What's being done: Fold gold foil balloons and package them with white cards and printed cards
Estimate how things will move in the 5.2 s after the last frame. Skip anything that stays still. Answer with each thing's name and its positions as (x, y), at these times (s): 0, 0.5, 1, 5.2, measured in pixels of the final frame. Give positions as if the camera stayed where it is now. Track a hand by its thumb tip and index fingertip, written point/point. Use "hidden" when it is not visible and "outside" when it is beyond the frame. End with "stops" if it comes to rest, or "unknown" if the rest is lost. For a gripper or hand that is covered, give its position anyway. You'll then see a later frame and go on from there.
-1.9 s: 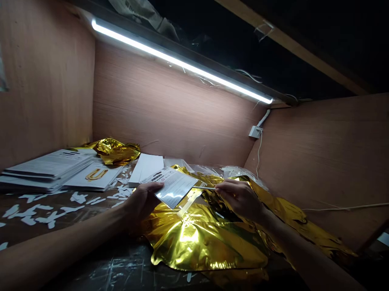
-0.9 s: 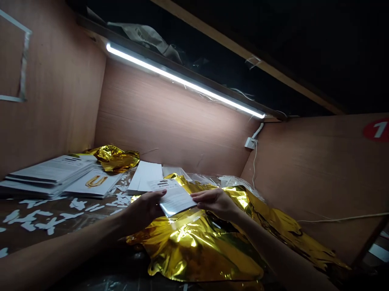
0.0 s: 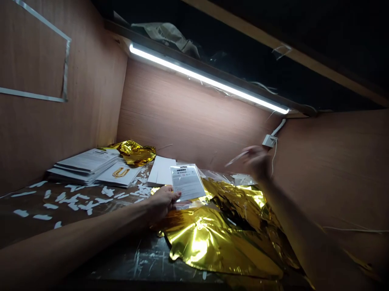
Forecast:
clear packet with printed card: (187, 184) (187, 192) (189, 209) hidden
left hand: (186, 195)/(187, 192) (188, 196)/(190, 198) (190, 232)/(185, 230) unknown

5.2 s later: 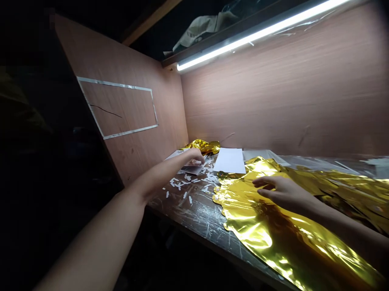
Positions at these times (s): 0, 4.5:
gold foil balloon: (280, 230) (285, 238)
right hand: (259, 189)/(252, 185) outside

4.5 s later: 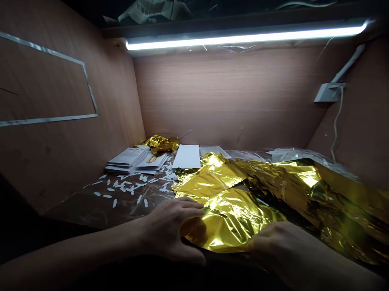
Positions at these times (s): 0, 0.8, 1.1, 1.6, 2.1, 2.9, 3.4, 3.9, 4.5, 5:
gold foil balloon: (228, 220) (209, 188) (204, 196) (218, 217) (215, 219) (212, 226) (208, 219) (211, 222) (218, 221) (215, 221)
left hand: (203, 266)/(210, 225) (196, 204)/(194, 207) (204, 245)/(208, 245) (209, 244)/(210, 243) (221, 207)/(225, 210) (232, 184)/(240, 186) (199, 172)/(198, 176) (178, 170)/(178, 185) (185, 244)/(212, 224) (182, 238)/(201, 219)
right hand: (254, 252)/(262, 267) (228, 171)/(221, 168) (223, 170)/(208, 159) (236, 201)/(223, 204) (234, 193)/(224, 187) (240, 179)/(231, 169) (237, 180)/(229, 174) (231, 189)/(222, 189) (272, 248)/(222, 212) (288, 263)/(253, 239)

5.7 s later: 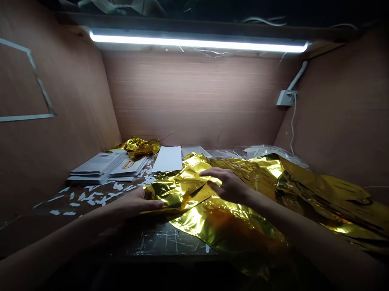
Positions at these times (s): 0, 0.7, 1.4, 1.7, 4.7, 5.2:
left hand: (167, 202)/(169, 197) (167, 205)/(168, 192) (159, 194)/(158, 188) (176, 224)/(184, 204) (161, 205)/(163, 193) (157, 219)/(162, 223)
right hand: (207, 183)/(199, 177) (203, 199)/(210, 203) stops

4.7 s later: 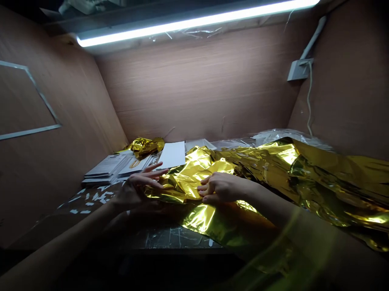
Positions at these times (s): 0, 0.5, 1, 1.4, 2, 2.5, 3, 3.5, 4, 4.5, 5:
gold foil balloon: (176, 188) (180, 192) (183, 189) (184, 188) (166, 199) (166, 202) (169, 204) (170, 201) (174, 202) (185, 194) (196, 189)
left hand: (162, 201)/(163, 189) (159, 215)/(163, 218) (152, 217)/(160, 220) (153, 214)/(160, 217) (160, 212)/(159, 214) (160, 208)/(164, 199) (158, 227)/(170, 214) (158, 220)/(167, 217) (163, 217)/(177, 215) (186, 192)/(178, 196) (189, 195)/(193, 198)

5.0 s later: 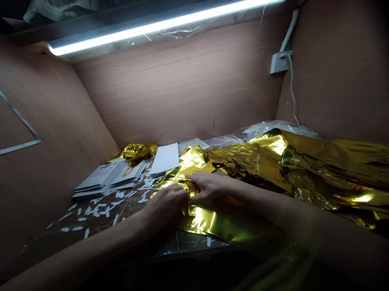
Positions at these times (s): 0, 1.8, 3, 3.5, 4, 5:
gold foil balloon: (191, 191) (174, 207) (186, 188) (197, 181) (197, 173) hidden
plain white card: (165, 158) (165, 158) (165, 158) (163, 158) (155, 148) (181, 166)
right hand: (190, 203)/(184, 184) (181, 216)/(184, 218) (191, 185)/(186, 184) (197, 175)/(192, 172) (198, 172)/(193, 170) unknown

